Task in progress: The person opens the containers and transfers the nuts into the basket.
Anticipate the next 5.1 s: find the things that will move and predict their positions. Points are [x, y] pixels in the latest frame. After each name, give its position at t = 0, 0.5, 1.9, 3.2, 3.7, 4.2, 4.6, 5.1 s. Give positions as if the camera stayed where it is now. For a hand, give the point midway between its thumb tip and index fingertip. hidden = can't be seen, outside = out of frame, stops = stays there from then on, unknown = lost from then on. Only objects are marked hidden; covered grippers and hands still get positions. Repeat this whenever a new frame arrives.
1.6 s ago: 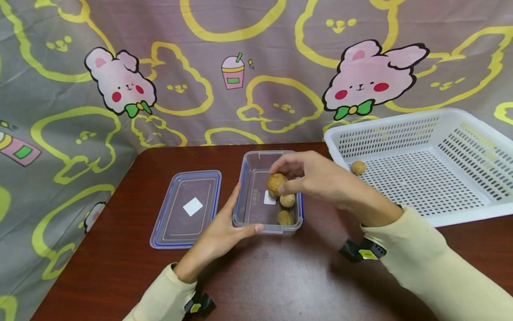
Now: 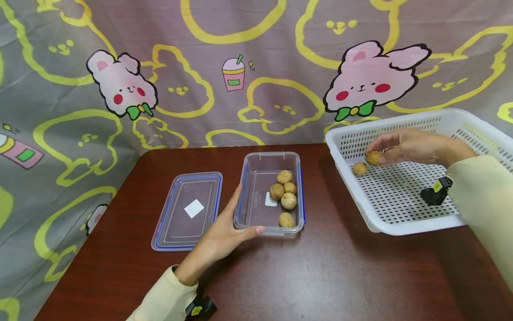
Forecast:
brown walnut: [374, 158] [375, 162] [378, 165] stops
right hand: [371, 157] [374, 161] [379, 164] [328, 149] [293, 171] [273, 178] [270, 175] [263, 180]

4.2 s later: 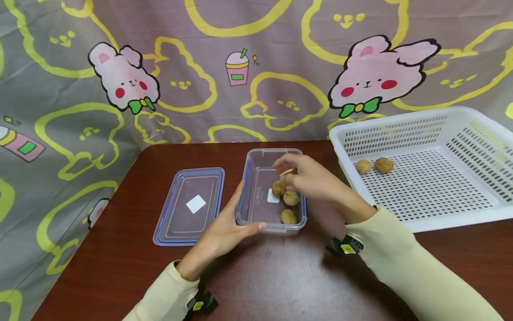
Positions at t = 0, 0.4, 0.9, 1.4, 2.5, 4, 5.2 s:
dark brown walnut: [279, 188] [279, 188] [271, 190] [260, 193] [254, 194] [344, 147] [372, 177]
right hand: [276, 175] [273, 172] [266, 177] [261, 182] [252, 196] [342, 145] [368, 178]

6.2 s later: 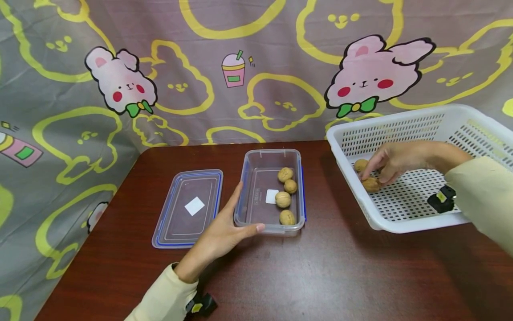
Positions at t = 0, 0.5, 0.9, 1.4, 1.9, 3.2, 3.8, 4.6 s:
tan walnut: [287, 218] [287, 218] [287, 218] [287, 218] [287, 218] [287, 218] [278, 219] [263, 217]
right hand: [370, 181] [349, 161] [322, 168] [283, 190] [273, 202] [267, 218] [263, 219] [263, 223]

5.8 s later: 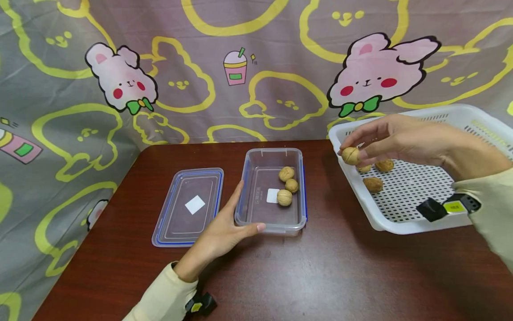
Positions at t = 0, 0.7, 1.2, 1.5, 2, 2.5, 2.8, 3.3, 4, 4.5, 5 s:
tan walnut: [351, 155] [388, 164] [391, 178] [391, 181] [391, 181] [393, 187] stops
right hand: [351, 154] [387, 163] [388, 179] [387, 182] [389, 181] [389, 173] [374, 166] [341, 157] [290, 180] [271, 189] [268, 188]

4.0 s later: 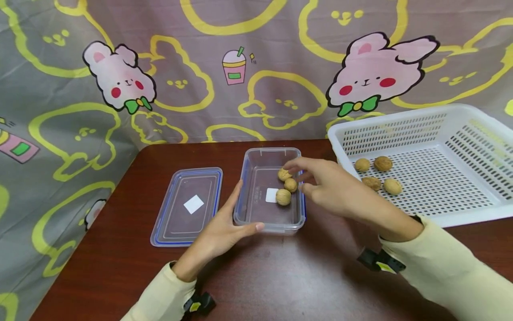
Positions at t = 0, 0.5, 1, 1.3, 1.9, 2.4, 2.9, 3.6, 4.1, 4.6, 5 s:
pale walnut: [283, 197] [283, 197] [277, 192] [273, 189] [271, 188] [257, 193] [253, 199] [251, 197] [275, 187] [351, 169] [392, 154]
right hand: [289, 180] [270, 188] [267, 188] [267, 182] [269, 179] [264, 189] [255, 195] [246, 199] [269, 189] [343, 168] [387, 152]

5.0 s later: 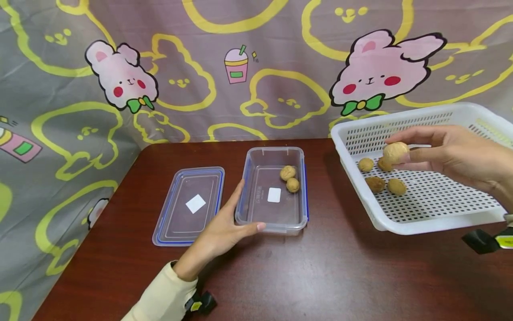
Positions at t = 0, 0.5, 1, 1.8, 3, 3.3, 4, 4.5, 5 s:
pale walnut: [396, 154] [417, 160] [414, 168] [414, 177] stops
right hand: [392, 152] [411, 158] [415, 167] [415, 176] [409, 159] [364, 152] [288, 156] [273, 158] [273, 162]

